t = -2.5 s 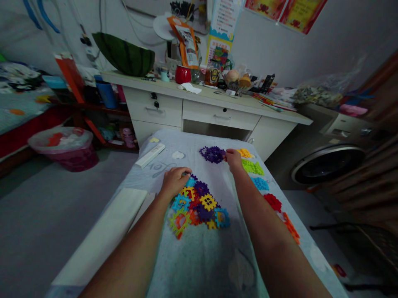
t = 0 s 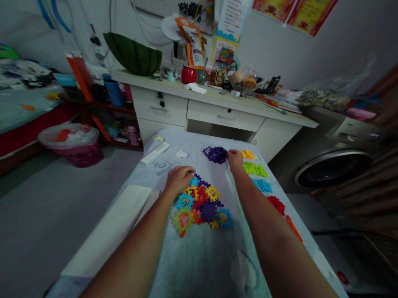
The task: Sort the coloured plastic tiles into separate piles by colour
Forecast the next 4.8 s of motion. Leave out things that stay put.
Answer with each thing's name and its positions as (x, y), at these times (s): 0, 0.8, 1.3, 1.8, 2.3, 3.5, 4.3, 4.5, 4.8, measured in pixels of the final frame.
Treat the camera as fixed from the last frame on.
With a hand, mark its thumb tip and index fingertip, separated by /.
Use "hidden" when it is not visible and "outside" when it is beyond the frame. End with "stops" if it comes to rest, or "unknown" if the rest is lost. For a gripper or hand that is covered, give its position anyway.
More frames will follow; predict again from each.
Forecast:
yellow window tile: (213, 194) (213, 194) (218, 198) (230, 158) (247, 150) hidden hidden hidden hidden
purple triangle tile: (218, 204) (218, 204) (218, 204) (218, 204) (218, 204) (218, 204) (224, 197) (227, 180) (224, 158)
left hand: (192, 174)/(195, 172) (192, 174)/(195, 173) (192, 174)/(195, 172) (192, 175)/(195, 173) (192, 174)/(195, 173) (195, 177)/(198, 174) (185, 175)/(187, 176) stops

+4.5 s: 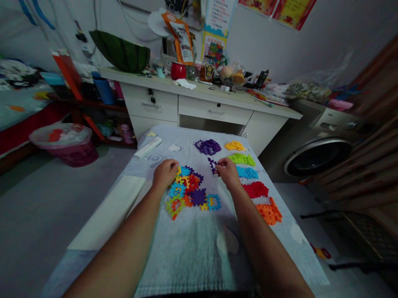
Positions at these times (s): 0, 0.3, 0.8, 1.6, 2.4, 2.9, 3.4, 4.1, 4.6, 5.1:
purple triangle tile: (213, 166) (211, 147) (202, 145) hidden hidden hidden hidden hidden hidden hidden
purple window tile: (198, 178) (198, 178) (198, 178) (198, 178) (202, 175) (207, 165) hidden hidden hidden hidden
purple plastic tile: hidden hidden hidden hidden (190, 169) (190, 169) (190, 169) (190, 169) (191, 167) (215, 151)
left hand: (176, 166)/(178, 166) (175, 166)/(178, 166) (175, 167)/(178, 167) (177, 168)/(179, 166) (190, 207)/(182, 176) (187, 192)/(185, 176) (187, 188)/(185, 176) stops
right hand: (216, 167)/(218, 164) (217, 150)/(216, 147) (210, 142)/(205, 141) (203, 178)/(200, 173) (204, 179)/(204, 174) (211, 166)/(212, 163) unknown

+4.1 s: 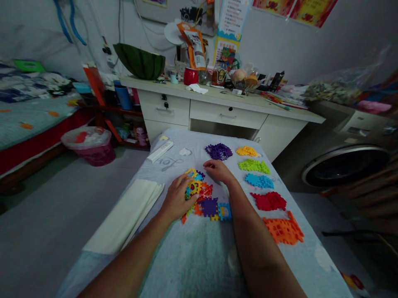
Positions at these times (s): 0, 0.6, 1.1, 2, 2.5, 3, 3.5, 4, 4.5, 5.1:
purple plastic tile: (201, 175) (201, 173) (226, 157) (221, 158) hidden hidden hidden hidden hidden hidden
red plastic tile: (206, 190) (206, 190) (206, 190) (206, 190) (206, 190) (205, 190) (230, 185) (265, 202) hidden hidden
right hand: (208, 169)/(203, 167) (206, 175)/(203, 171) (228, 158)/(230, 155) (224, 159)/(223, 155) (213, 176)/(212, 176) (209, 185)/(209, 182) (239, 181)/(238, 177) (269, 198)/(267, 195) (248, 202)/(245, 199) (229, 219)/(224, 204)

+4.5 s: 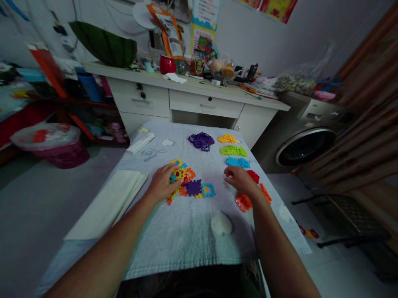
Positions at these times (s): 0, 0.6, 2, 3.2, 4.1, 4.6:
solid purple square tile: (193, 188) (193, 188) (193, 187) (195, 178) (210, 143) hidden
right hand: (227, 179)/(224, 177) (211, 195)/(206, 184) (195, 192)/(196, 174) (194, 184)/(196, 176) (210, 144)/(214, 142) (209, 148)/(208, 146)

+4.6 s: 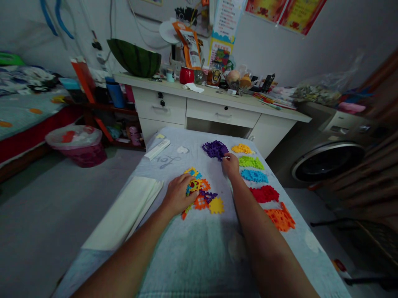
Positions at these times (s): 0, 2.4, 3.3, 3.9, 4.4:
yellow round-hole tile: (194, 185) (194, 185) (200, 191) (218, 166) (250, 151)

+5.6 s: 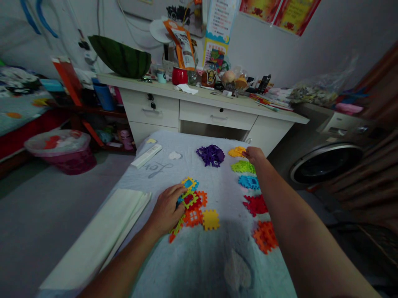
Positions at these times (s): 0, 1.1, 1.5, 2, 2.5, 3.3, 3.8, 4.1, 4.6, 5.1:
yellow square frame tile: (188, 184) (189, 186) (216, 163) (242, 151) (238, 149) hidden hidden hidden hidden hidden
solid blue square tile: (192, 185) (192, 185) (192, 185) (192, 185) (192, 185) (192, 185) (192, 186) (192, 185) (194, 185) (200, 179)
left hand: (180, 204)/(188, 192) (180, 204)/(186, 184) (181, 202)/(189, 193) (181, 203)/(189, 193) (180, 203)/(189, 192) (180, 204)/(189, 193) stops
right hand: (243, 145)/(246, 145) (197, 186)/(191, 185) (222, 169)/(218, 166) (248, 154)/(247, 149) (241, 156)/(241, 149) (203, 189)/(197, 183) (199, 194)/(196, 187) (200, 191)/(196, 189) (200, 192)/(197, 189) (205, 186)/(204, 183)

